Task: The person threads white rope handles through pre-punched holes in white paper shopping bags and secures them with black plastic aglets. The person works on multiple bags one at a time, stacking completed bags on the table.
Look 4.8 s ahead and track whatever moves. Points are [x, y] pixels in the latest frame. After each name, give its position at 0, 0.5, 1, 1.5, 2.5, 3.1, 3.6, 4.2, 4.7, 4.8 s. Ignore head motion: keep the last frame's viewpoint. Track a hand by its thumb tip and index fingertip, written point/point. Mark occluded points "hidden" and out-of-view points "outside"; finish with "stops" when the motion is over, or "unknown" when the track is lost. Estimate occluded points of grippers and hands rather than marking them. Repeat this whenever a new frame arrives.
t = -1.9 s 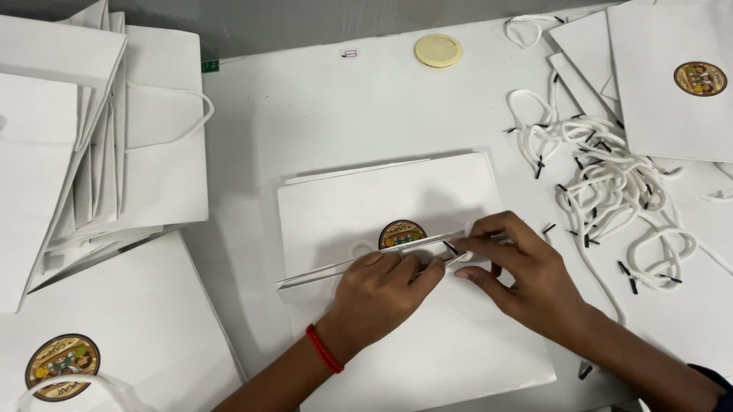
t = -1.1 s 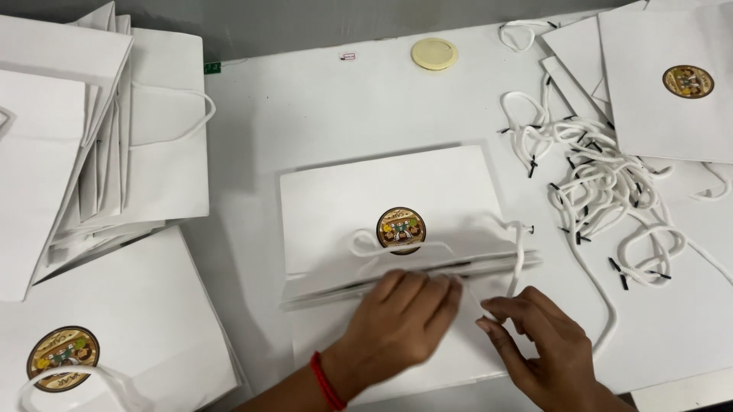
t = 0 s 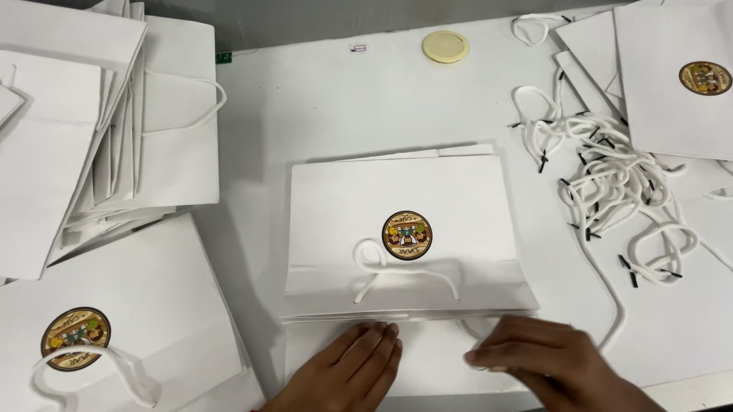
white paper bag with round logo: [405, 240] [406, 242] [406, 241] [409, 237] [411, 222] stops
white rope handle with black tips: [472, 338] [407, 340] [406, 339] [435, 312] [376, 282] [372, 281] [370, 284] [373, 283] [380, 286] [380, 286]
left hand: [385, 370]/[393, 343] [353, 359]/[359, 337] [361, 357]/[370, 333] [354, 288]/[354, 277] [360, 261]/[362, 255] [362, 258]/[362, 256] [356, 260]/[364, 256] [357, 261]/[365, 255] [356, 267]/[374, 251] [363, 270]/[374, 255]
right hand: [500, 367]/[478, 356] [419, 371]/[410, 357] [418, 368]/[410, 354] [434, 363]/[422, 346] [387, 277]/[387, 270] [380, 274]/[375, 267] [375, 272]/[373, 267] [369, 279]/[375, 269] [377, 266]/[378, 264] [379, 262]/[381, 260]

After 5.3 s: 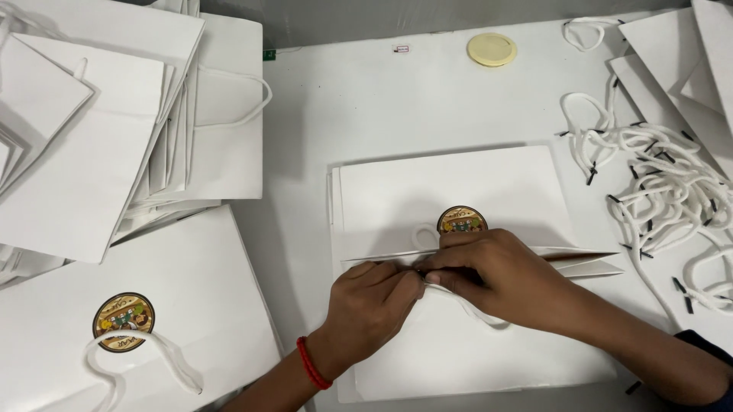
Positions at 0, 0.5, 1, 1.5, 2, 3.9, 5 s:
white paper bag with round logo: [458, 223] [460, 223] [469, 223] [465, 231] [462, 244] [154, 294] [154, 294]
white paper bag with round logo: [470, 355] [470, 355] [470, 355] [470, 355] [470, 355] [415, 263] [496, 263]
white paper bag: hidden hidden hidden hidden hidden [518, 214] [525, 135]
white rope handle with black tips: [464, 307] [442, 292] [512, 311] [477, 355] [475, 370] hidden hidden
left hand: [420, 281]/[409, 289] [428, 290]/[413, 285] [412, 295]/[418, 279] [406, 296]/[398, 290] [382, 314]/[374, 283] unknown
right hand: [437, 281]/[421, 268] [442, 285]/[438, 270] [438, 338]/[422, 316] [458, 388]/[454, 369] [577, 302]/[595, 261] [482, 322]/[489, 263] [549, 217]/[531, 170]

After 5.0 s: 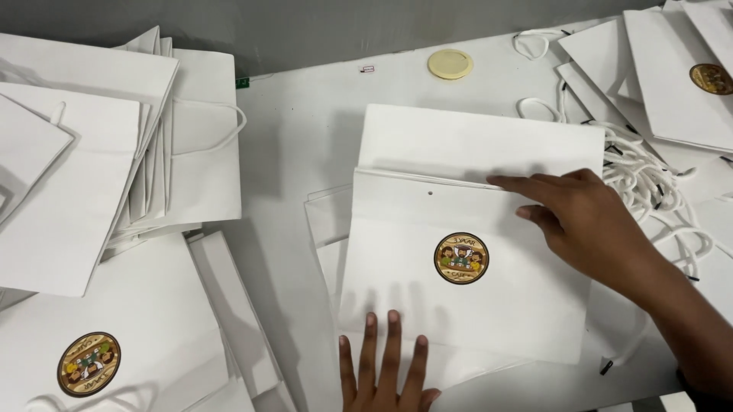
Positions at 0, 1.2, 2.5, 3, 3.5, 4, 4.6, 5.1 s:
white paper bag with round logo: [462, 269] [432, 294] stops
white paper bag: [481, 149] [408, 196] stops
white rope handle with black tips: [636, 332] [631, 292] [478, 225] [487, 237] [480, 224] [482, 224] [491, 231] [492, 237]
left hand: [438, 388]/[415, 338] [428, 402]/[438, 366] [446, 266]/[434, 225] [447, 264]/[433, 224] [448, 265]/[434, 222] [449, 267]/[435, 222] [443, 268]/[440, 232] [444, 269]/[439, 228]
right hand: [508, 222]/[488, 180] [602, 231]/[603, 220] [474, 248]/[466, 234] [478, 243]/[484, 235] [465, 225]/[465, 217] [466, 234]/[461, 226] [456, 241]/[453, 234] [471, 233]/[458, 220]

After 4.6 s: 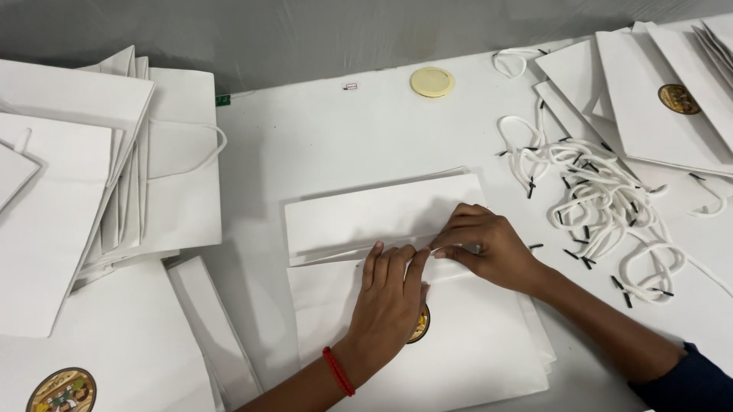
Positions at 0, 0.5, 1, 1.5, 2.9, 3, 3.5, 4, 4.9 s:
white paper bag with round logo: [415, 323] [413, 325] [412, 328] [409, 328] [405, 336] [405, 336] [403, 337] [408, 355] [406, 361]
white rope handle with black tips: [470, 250] [471, 256] [464, 264] [482, 295] [394, 295] [394, 294] [391, 303] [409, 333] [408, 331]
left hand: [423, 286]/[419, 249] [424, 286]/[418, 246] [424, 286]/[417, 242] [464, 331]/[463, 270] [370, 301]/[343, 263] [368, 303]/[343, 265] [365, 303]/[344, 271] [362, 297]/[354, 290] [358, 299]/[357, 291]
right hand: [436, 258]/[433, 251] [451, 249]/[437, 237] [454, 248]/[448, 242] [461, 309]/[467, 290] [364, 283]/[358, 284] [365, 287]/[359, 289] [356, 290]/[355, 282] [363, 299]/[363, 286] [378, 280]/[363, 282]

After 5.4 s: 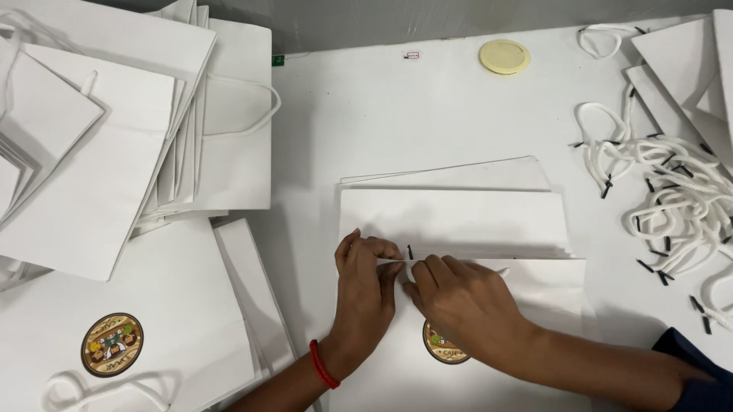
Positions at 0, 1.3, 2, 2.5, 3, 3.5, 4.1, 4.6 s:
white paper bag with round logo: [456, 336] [403, 197] [469, 215] [445, 239] [448, 229] [448, 228] [446, 225] [442, 224]
white rope handle with black tips: [447, 295] [394, 215] [444, 229] [423, 253] [423, 236] [422, 237] [421, 235] hidden
white rope handle with black tips: hidden hidden hidden hidden [645, 221] [683, 219] [526, 290] [516, 291]
left hand: [391, 266]/[394, 256] [484, 371]/[488, 352] [448, 333]/[449, 310] [445, 312]/[449, 296] [482, 283]/[457, 278] [481, 279]/[455, 276] [480, 270]/[455, 266] [478, 265]/[455, 259]
right hand: [420, 289]/[432, 286] [479, 240]/[457, 212] [557, 314]/[513, 277] [548, 326]/[499, 294] [637, 237]/[636, 209] [732, 206]/outside [558, 293]/[531, 282] [583, 319]/[552, 297]

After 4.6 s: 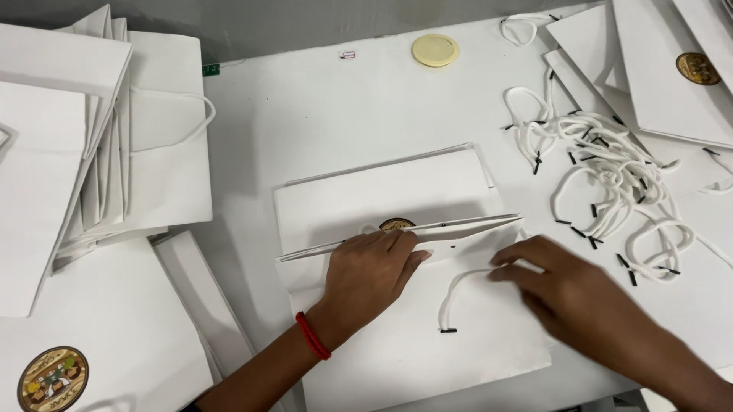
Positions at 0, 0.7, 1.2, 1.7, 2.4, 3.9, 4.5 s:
white rope handle with black tips: [470, 275] [498, 260] [521, 244] [516, 240] [503, 259] [465, 301] [495, 300]
left hand: [429, 254]/[407, 251] [421, 252]/[417, 238] [421, 253]/[417, 238] [423, 253]/[419, 239] [421, 268]/[427, 266] [431, 288]/[445, 267] [426, 347]/[424, 342]
right hand: [530, 293]/[501, 277] [474, 243]/[458, 239] [458, 261]/[443, 251] [461, 252]/[463, 255] [458, 262]/[452, 253] [467, 313]/[469, 306] [562, 276]/[567, 269]

